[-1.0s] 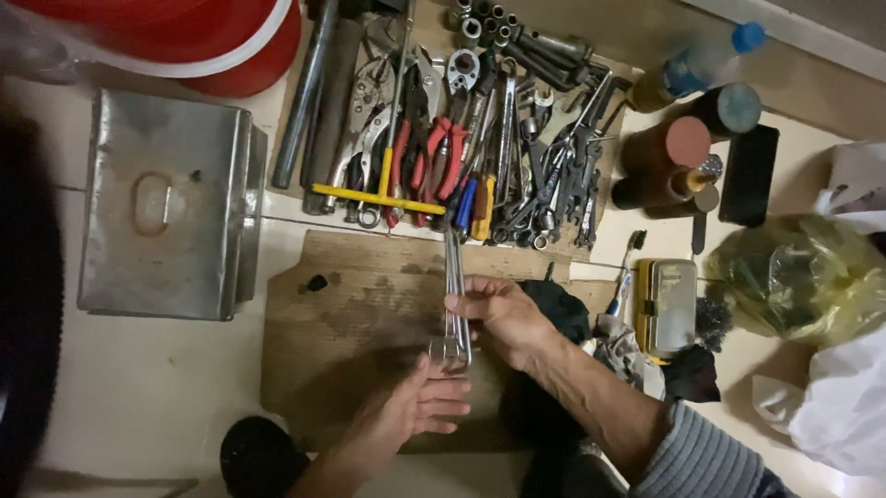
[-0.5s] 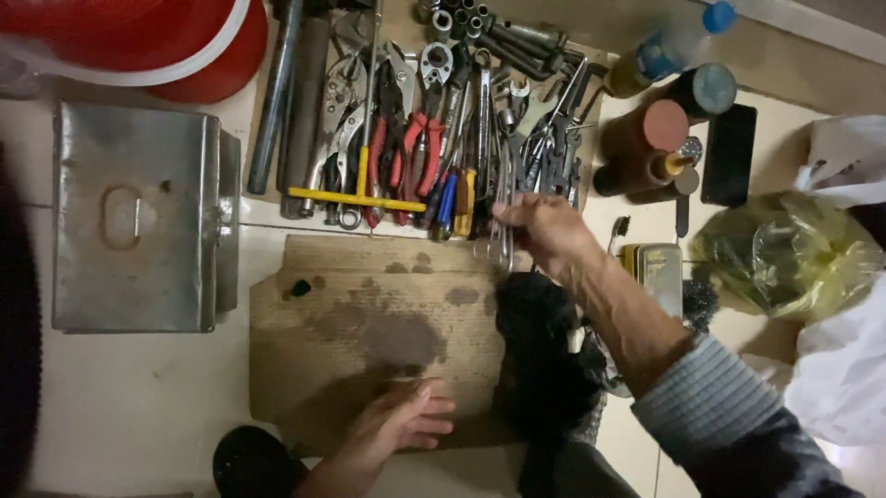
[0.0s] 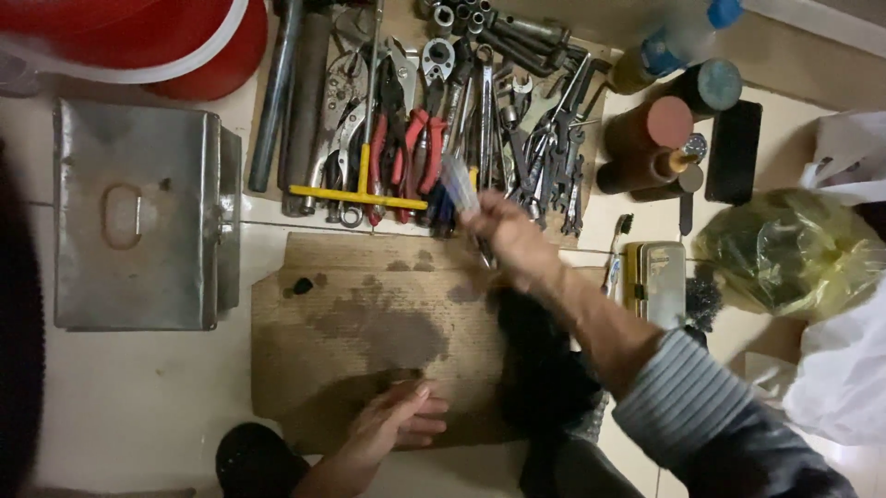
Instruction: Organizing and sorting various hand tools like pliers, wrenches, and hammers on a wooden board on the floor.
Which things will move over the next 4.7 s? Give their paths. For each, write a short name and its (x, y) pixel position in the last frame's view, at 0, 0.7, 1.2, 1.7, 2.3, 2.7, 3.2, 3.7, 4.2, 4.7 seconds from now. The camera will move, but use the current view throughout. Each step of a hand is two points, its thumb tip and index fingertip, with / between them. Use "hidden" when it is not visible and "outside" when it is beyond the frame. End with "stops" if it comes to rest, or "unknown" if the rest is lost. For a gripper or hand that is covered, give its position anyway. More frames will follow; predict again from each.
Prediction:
bunch of long silver hex keys: (468, 208) (457, 208) (429, 202) (366, 246) (339, 240) (330, 244) (361, 175) (464, 147) (533, 149) (531, 156)
left hand: (421, 384)/(439, 389) (417, 389)/(432, 393) (418, 392)/(432, 401) (413, 391)/(425, 399) (407, 403)/(415, 422) (394, 409)/(411, 431) (388, 406)/(407, 429) (386, 399)/(400, 405) (400, 406)/(384, 425) (398, 403)/(402, 417)
right hand: (461, 219)/(457, 209) (436, 226)/(462, 219) (420, 214)/(452, 213) (402, 227)/(383, 231) (359, 229)/(354, 225) (349, 232)/(343, 227) (340, 190)/(347, 186) (446, 146)/(460, 137) (532, 155)/(523, 144) (524, 170)/(536, 159)

